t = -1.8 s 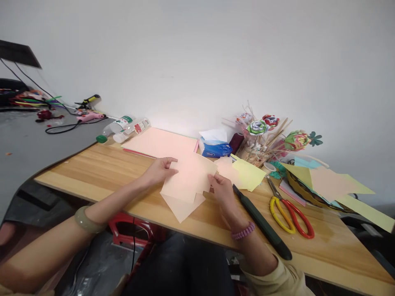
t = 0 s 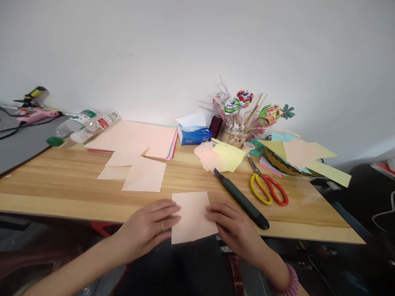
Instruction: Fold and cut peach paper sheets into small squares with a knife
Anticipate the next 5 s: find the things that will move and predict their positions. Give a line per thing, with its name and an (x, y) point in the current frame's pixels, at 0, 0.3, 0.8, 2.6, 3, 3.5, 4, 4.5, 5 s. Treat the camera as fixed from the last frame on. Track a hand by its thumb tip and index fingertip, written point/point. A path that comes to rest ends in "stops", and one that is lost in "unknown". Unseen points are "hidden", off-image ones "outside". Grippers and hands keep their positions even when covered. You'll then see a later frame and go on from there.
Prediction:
peach paper sheet: (193, 217) (192, 205) (190, 203) (189, 206) (189, 205) (189, 204) (189, 207) (191, 203) (196, 208)
left hand: (170, 229)/(184, 220) (175, 210)/(177, 216) (174, 208)/(177, 208) unknown
right hand: (217, 220)/(204, 216) (210, 208)/(210, 214) (207, 199)/(206, 202) (211, 205)/(204, 203) (211, 203)/(206, 202) (212, 202)/(205, 201) (211, 202)/(205, 202) (183, 225)/(194, 199) (194, 237)/(211, 201)

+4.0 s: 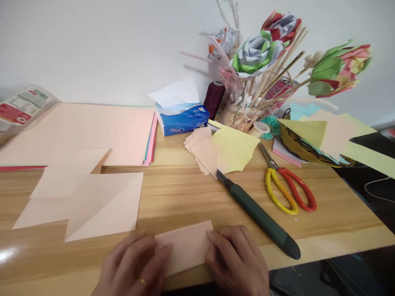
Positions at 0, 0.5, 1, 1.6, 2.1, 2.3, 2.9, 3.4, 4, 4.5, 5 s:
peach paper sheet: (185, 247) (186, 244) (195, 251) (186, 237) (186, 243) (186, 244) (171, 237) (174, 229) (176, 215) (177, 216) (178, 221)
dark green utility knife: (260, 216) (260, 216) (260, 216) (260, 216) (260, 216) (260, 216) (260, 216) (239, 206) (228, 290) (230, 285) (231, 289)
left hand: (153, 257)/(168, 246) (173, 264)/(192, 247) (175, 268)/(190, 249) outside/(206, 249) (156, 291)/(165, 268) (155, 291)/(164, 266) (159, 295)/(159, 271) (157, 245)/(178, 219) (177, 238)/(178, 204) (162, 220)/(194, 222) (176, 232)/(194, 214)
right hand: (217, 236)/(208, 235) outside/(190, 238) outside/(218, 236) outside/(206, 238) outside/(199, 248) outside/(170, 277) (244, 290)/(244, 259) (251, 223)/(244, 202) outside outside/(230, 290) outside/(233, 292)

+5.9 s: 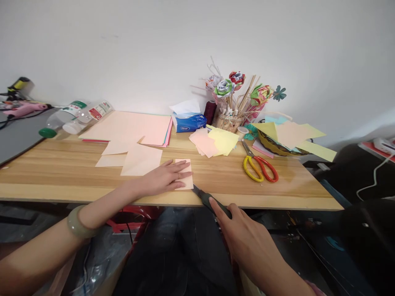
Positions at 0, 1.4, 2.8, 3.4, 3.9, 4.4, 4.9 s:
peach paper sheet: (184, 174) (185, 175) hidden (210, 147) stops
peach paper sheet: (141, 160) (141, 160) (141, 160) (141, 160) (136, 167) (173, 187) (178, 180)
peach paper sheet: (122, 146) (122, 146) (122, 146) (131, 146) (123, 147) stops
dark green utility knife: (213, 205) (209, 181) (252, 183) (249, 162) (254, 170) stops
left hand: (185, 185)/(194, 174) (185, 185)/(188, 162) unknown
right hand: (230, 225)/(211, 200) (216, 191)/(205, 174) (256, 194)/(253, 176) (250, 167)/(252, 158) (206, 175)/(195, 160) (186, 212)/(181, 189) (199, 185)/(198, 177)

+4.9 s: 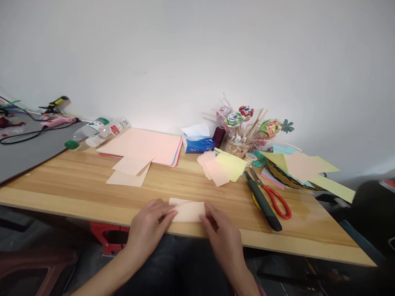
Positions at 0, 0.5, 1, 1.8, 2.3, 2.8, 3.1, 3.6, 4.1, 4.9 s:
peach paper sheet: (187, 210) (189, 198) (189, 197) (190, 200) (190, 198) (191, 197) (195, 196) (196, 200) (192, 204) (182, 208)
left hand: (174, 210)/(177, 210) (173, 205)/(171, 206) (173, 210)/(175, 207) (163, 221)/(174, 213) (168, 216)/(174, 209) (170, 211)/(176, 205) (176, 207)/(189, 209) (174, 231)/(184, 219) (152, 226)/(171, 213) (141, 228)/(164, 217)
right hand: (205, 214)/(204, 204) (206, 213)/(200, 208) (204, 217)/(199, 209) (205, 216)/(199, 210) (205, 215)/(199, 209) (205, 217)/(200, 209) (208, 218)/(203, 210) (181, 231)/(185, 214) (206, 238)/(206, 221) (194, 232)/(188, 217)

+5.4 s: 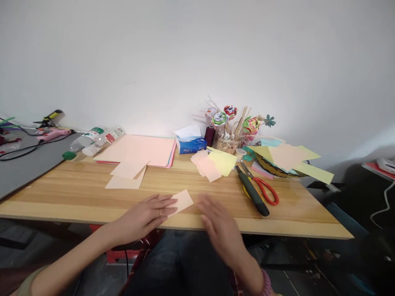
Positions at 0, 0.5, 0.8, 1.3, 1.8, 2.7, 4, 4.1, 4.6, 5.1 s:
peach paper sheet: (179, 202) (170, 198) (170, 200) (169, 202) (172, 200) (172, 200) (172, 200) (172, 200) (172, 200) (172, 195)
dark green utility knife: (253, 192) (247, 183) (259, 183) (216, 229) (206, 246) (205, 240) (205, 234) (205, 233) (204, 231) (202, 222)
left hand: (166, 216)/(180, 209) (174, 200)/(178, 201) (173, 219)/(182, 208) (165, 201)/(175, 199) (170, 202)/(178, 194) (173, 206)/(181, 197) (174, 209)/(181, 198) (174, 209)/(181, 197) (174, 207)/(180, 192) (175, 201)/(180, 187)
right hand: (205, 212)/(200, 201) (249, 192)/(252, 182) (259, 194)/(262, 183) (230, 246)/(217, 225) (229, 264)/(206, 246) (234, 264)/(207, 241) (227, 255)/(205, 233) (226, 255)/(205, 232) (227, 253)/(204, 230) (219, 239)/(202, 221)

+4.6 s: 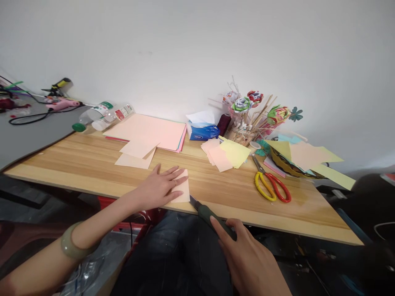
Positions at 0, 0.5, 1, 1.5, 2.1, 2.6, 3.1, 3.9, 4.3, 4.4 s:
dark green utility knife: (212, 220) (211, 211) (210, 209) (210, 205) (207, 200) (207, 194) (205, 191) (204, 184) (206, 178) (210, 175)
right hand: (235, 244)/(214, 219) (228, 230)/(212, 210) (223, 225)/(210, 206) (223, 223)/(210, 204) (221, 215)/(208, 197) (221, 212)/(207, 194) (219, 208)/(205, 189) (213, 197)/(203, 181) (212, 190)/(205, 175) (219, 187)/(213, 173)

